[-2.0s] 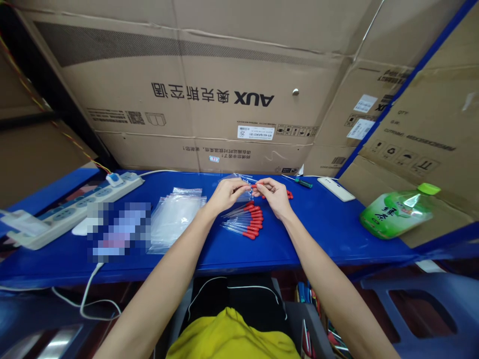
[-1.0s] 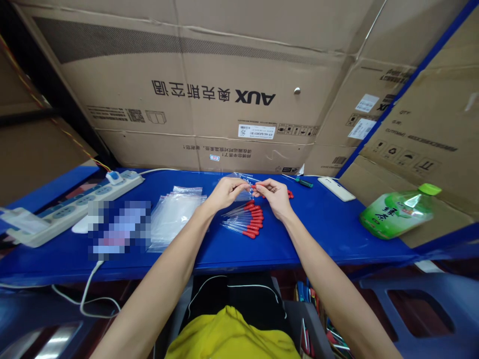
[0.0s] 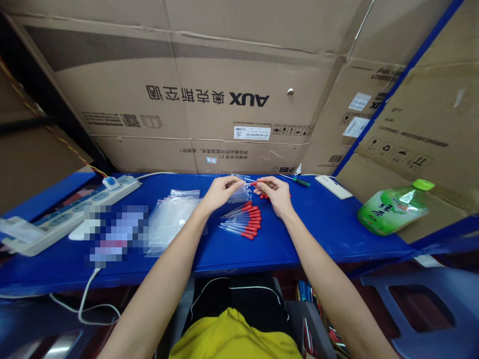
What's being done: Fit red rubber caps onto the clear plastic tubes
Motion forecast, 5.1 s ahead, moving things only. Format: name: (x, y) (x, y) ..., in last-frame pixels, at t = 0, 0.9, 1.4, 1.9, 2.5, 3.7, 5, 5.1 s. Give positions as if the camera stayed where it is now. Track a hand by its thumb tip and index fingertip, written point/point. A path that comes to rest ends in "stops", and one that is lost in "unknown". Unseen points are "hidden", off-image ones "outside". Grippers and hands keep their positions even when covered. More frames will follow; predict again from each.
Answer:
red rubber cap: (254, 183) (238, 192) (238, 190) (239, 192) (238, 190) (242, 203) hidden hidden
clear plastic tube: (245, 183) (230, 189) (230, 189) (231, 189) (230, 186) (232, 208) hidden hidden
left hand: (246, 183)/(245, 187) (209, 174)/(212, 186) (211, 173)/(213, 186) (213, 173)/(215, 186) (209, 169)/(214, 182) (236, 203)/(238, 203) (238, 186)/(239, 186) (241, 186)/(241, 187)
right hand: (257, 184)/(258, 182) (236, 198)/(237, 193) (239, 195)/(240, 195) (238, 195)/(239, 196) (239, 195)/(241, 193) (253, 195)/(249, 197) (267, 191)/(268, 186) (264, 193)/(269, 184)

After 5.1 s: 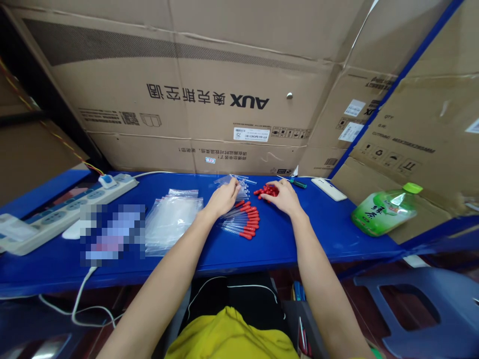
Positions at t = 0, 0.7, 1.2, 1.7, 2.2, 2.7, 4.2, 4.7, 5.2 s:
red rubber cap: hidden hidden (288, 194) (293, 186) (257, 185) (256, 185) (253, 188) stops
clear plastic tube: hidden hidden hidden (234, 183) (241, 185) (247, 186) stops
left hand: (240, 187)/(239, 188) (239, 187)/(242, 190) (235, 185)/(236, 188) (236, 183)/(236, 186) (244, 187)/(245, 191) (246, 188)/(248, 194) (245, 189)/(247, 192) (246, 190)/(249, 193) (246, 190)/(248, 189)
right hand: (262, 194)/(267, 185) (286, 196)/(281, 189) (286, 199)/(283, 191) (288, 190)/(290, 181) (256, 188)/(255, 185) (254, 187)/(253, 186) (254, 191)/(255, 187) stops

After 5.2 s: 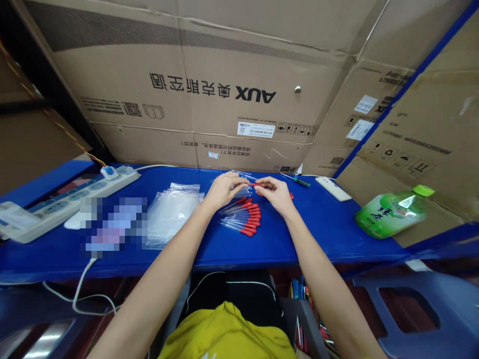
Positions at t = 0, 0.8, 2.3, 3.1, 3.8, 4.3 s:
red rubber cap: (256, 184) (256, 185) (254, 186) (247, 192) (242, 199) hidden
clear plastic tube: (248, 184) (249, 185) (247, 186) (238, 193) (231, 204) hidden
left hand: (248, 186)/(251, 185) (249, 184)/(253, 185) (252, 186)/(253, 188) (243, 193)/(240, 197) (234, 199)/(236, 194) (234, 198)/(238, 195)
right hand: (255, 189)/(256, 184) (255, 187)/(255, 185) (256, 188)/(257, 186) (247, 192)/(249, 193) (258, 186)/(255, 190) (292, 191)/(293, 188)

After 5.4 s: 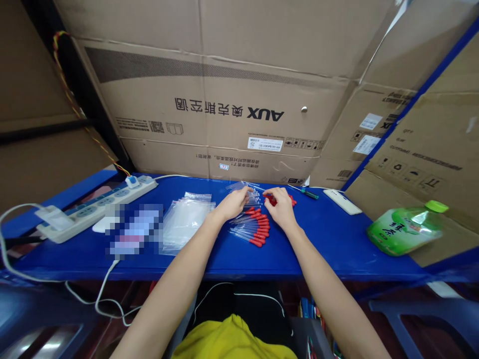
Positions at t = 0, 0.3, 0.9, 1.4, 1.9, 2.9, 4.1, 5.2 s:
clear plastic tube: (245, 192) (250, 194) (255, 194) stops
left hand: (247, 199)/(253, 194) (252, 195)/(251, 199) (258, 196)/(258, 201) stops

